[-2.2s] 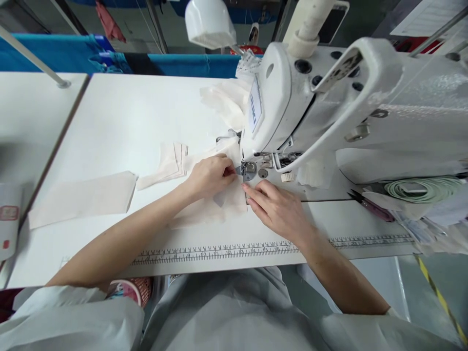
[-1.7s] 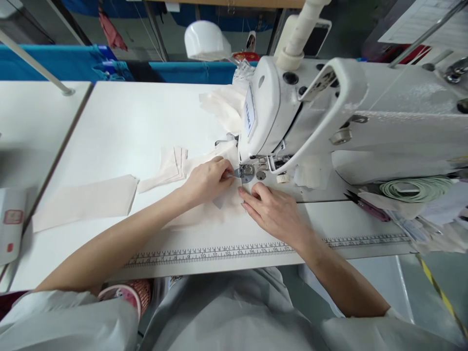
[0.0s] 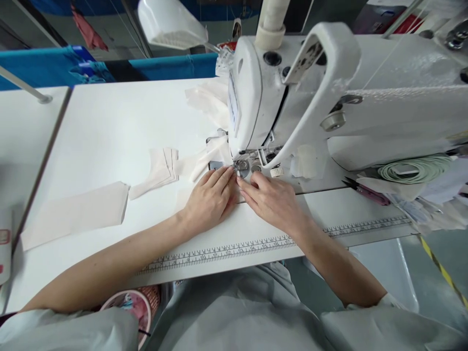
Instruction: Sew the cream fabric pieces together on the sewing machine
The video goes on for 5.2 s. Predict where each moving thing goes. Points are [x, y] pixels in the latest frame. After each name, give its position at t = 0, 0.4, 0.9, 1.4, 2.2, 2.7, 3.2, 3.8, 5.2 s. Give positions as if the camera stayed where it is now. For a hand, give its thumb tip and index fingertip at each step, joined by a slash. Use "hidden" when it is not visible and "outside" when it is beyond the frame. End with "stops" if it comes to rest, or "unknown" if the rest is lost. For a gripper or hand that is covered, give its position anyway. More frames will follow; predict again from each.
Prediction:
left hand: [235, 194]/[239, 176] [234, 194]/[238, 177] [233, 192]/[237, 174] [233, 193]/[236, 176] [230, 201]/[232, 202] [236, 195]/[231, 196] [235, 195]/[232, 196] stops
right hand: [244, 189]/[239, 179] [243, 188]/[238, 177] [259, 164]/[266, 170] unknown

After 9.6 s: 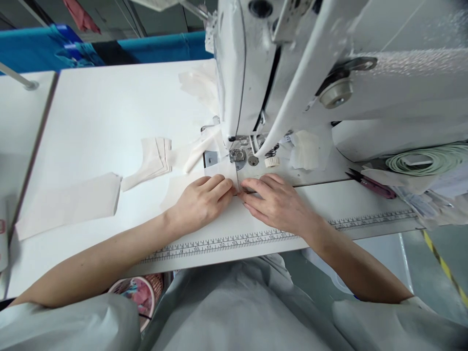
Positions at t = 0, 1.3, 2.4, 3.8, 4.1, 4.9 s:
cream fabric piece: [208, 181] [208, 181] [207, 176] [205, 158] [205, 157] [208, 160]
left hand: [228, 191]/[229, 193] [230, 192]/[235, 190] [230, 189]/[235, 186] [225, 171]/[231, 170] [228, 171]/[232, 168] [226, 174]/[232, 173]
right hand: [248, 199]/[240, 194] [248, 201]/[238, 195] [245, 197]/[236, 191] [245, 184]/[236, 174] [245, 184]/[238, 176] [248, 183]/[238, 177]

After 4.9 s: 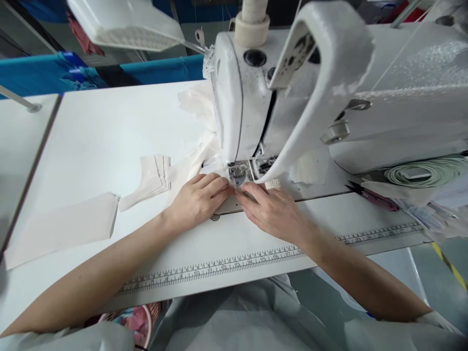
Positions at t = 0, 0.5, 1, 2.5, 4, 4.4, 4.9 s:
cream fabric piece: [207, 177] [206, 178] [205, 176] [206, 181] [199, 179] [199, 173] [199, 169]
left hand: [226, 192]/[231, 190] [225, 192]/[234, 188] [227, 190]/[232, 187] [229, 197]/[233, 193] [228, 205]/[231, 191] [226, 197]/[229, 187] [225, 192]/[228, 180]
right hand: [248, 200]/[238, 194] [249, 202]/[241, 193] [247, 203]/[238, 194] [244, 204]/[235, 195] [243, 199]/[236, 188] [242, 194]/[235, 180] [255, 171]/[259, 179]

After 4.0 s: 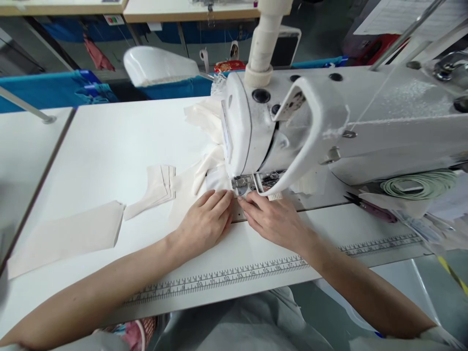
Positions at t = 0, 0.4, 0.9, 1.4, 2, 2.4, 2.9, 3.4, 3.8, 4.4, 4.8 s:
cream fabric piece: [203, 189] [204, 183] [204, 179] [202, 171] [202, 179] stops
cream fabric piece: [156, 189] [156, 189] [156, 189] [156, 189] [156, 189] [156, 189] [158, 192] [157, 194] [145, 203] [139, 197] [223, 250]
bunch of stitched cream fabric: [205, 119] [205, 119] [205, 119] [205, 119] [214, 120] [213, 118] [197, 127] stops
left hand: [231, 214]/[234, 200] [229, 206]/[232, 197] [229, 201]/[231, 190] [223, 188]/[225, 177] [214, 128]/[216, 124] [197, 121]/[200, 112] [156, 197]/[157, 199] [150, 196]/[153, 198] [145, 197]/[152, 200] [121, 183]/[126, 182] [222, 228]/[224, 232]
right hand: [246, 209]/[239, 198] [245, 203]/[238, 190] [257, 181]/[260, 189] [260, 188]/[263, 194] [266, 190]/[261, 189] [266, 189]/[264, 190] [257, 201]/[255, 200] [258, 200]/[255, 201] [258, 202]/[256, 202] stops

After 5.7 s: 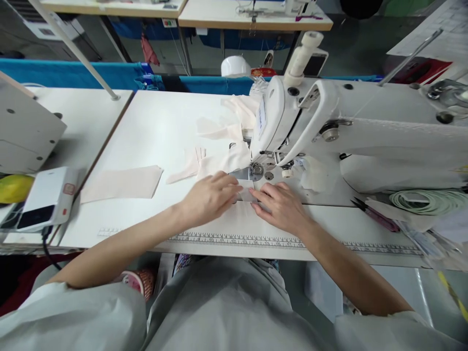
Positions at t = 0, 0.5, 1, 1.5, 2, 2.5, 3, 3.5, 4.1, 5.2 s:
cream fabric piece: [238, 200] [237, 200] [242, 199] [242, 199] [242, 199] [242, 202] [242, 204] [242, 206] [242, 207] [239, 209]
left hand: [235, 193]/[240, 188] [220, 190]/[221, 186] [248, 227]/[254, 206] [247, 229]/[252, 208] [247, 232]/[254, 209] [247, 238]/[253, 217] [250, 252]/[255, 225] [253, 260]/[259, 230] [251, 259]/[256, 232] [244, 248]/[251, 226]
right hand: [254, 202]/[250, 192] [256, 199]/[251, 194] [261, 194]/[253, 189] [264, 192]/[254, 188] [268, 195]/[255, 193] [267, 197]/[254, 199] [257, 200]/[237, 188] [261, 200]/[242, 189] [262, 199]/[240, 188] [263, 200]/[244, 192]

